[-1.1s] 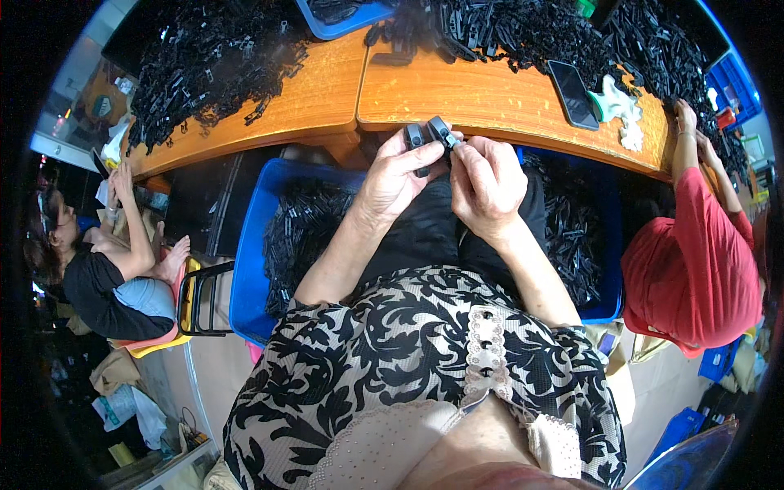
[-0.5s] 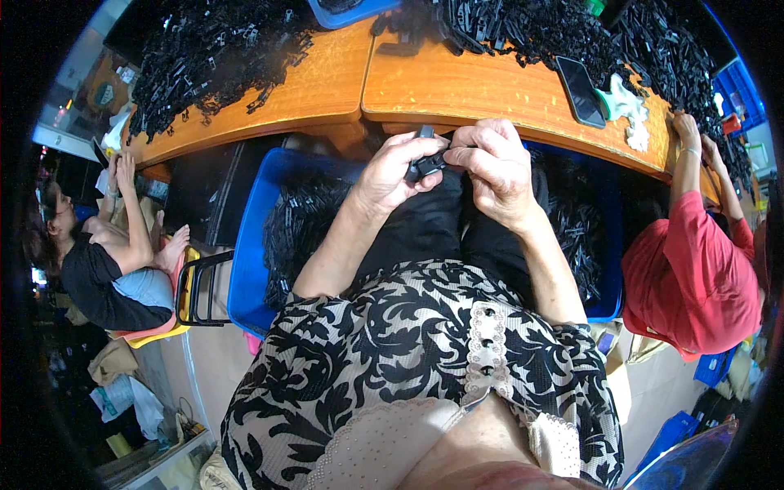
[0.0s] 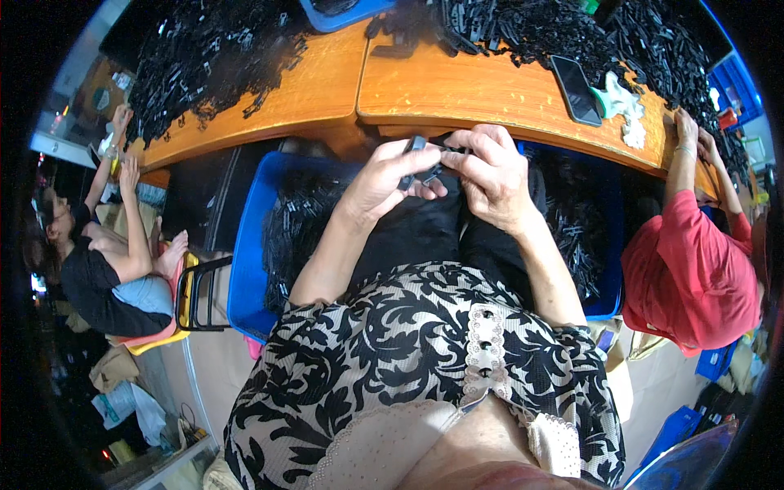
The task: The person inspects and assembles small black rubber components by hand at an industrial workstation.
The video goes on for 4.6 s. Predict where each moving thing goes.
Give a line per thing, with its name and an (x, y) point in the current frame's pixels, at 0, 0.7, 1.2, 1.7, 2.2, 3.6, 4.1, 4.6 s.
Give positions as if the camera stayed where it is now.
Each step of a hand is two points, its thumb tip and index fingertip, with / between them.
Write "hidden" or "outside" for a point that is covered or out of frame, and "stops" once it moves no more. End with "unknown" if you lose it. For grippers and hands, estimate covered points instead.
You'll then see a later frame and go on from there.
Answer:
black rubber housing: (392, 51) (392, 51) (379, 54) (441, 117) (446, 135) (420, 136) (409, 89) (401, 58)
black rubber housing: (374, 27) (374, 27) (374, 27) (374, 27) (374, 27) (374, 27) (367, 24) (387, 55)
small black insert: hidden hidden (517, 74) (510, 92) (458, 133) hidden hidden hidden
left hand: (429, 155)/(439, 156) (314, 176)/(306, 159) (385, 57)/(390, 44) (435, 120)/(443, 104) (436, 137)/(448, 124) (414, 129)/(429, 138) (391, 27)/(371, 21) (400, 66)/(391, 57)
right hand: (460, 169)/(448, 155) (529, 78)/(538, 58) (517, 78)/(522, 76) (511, 102)/(517, 92) (460, 146)/(464, 135) (498, 97)/(498, 85) (510, 72)/(516, 68) (502, 73)/(504, 69)

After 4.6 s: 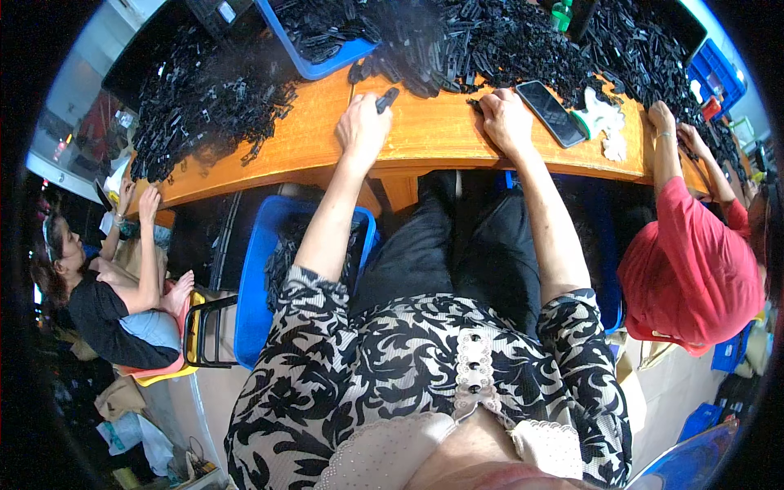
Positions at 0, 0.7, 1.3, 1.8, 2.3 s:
black rubber housing: (386, 100) (379, 176) (392, 186) (403, 183) (396, 190)
black rubber housing: (371, 99) (413, 174) (423, 186) (409, 216) (427, 193)
small black insert: (477, 107) (467, 136) (434, 189) hidden hidden
left hand: (386, 108)/(378, 99) (401, 182)/(401, 160) (408, 185)/(422, 165) (415, 183)/(424, 191) (421, 206)/(429, 197)
right hand: (483, 105)/(485, 101) (479, 144)/(478, 137) (444, 201)/(444, 189) (442, 214)/(429, 207) (430, 201)/(429, 179)

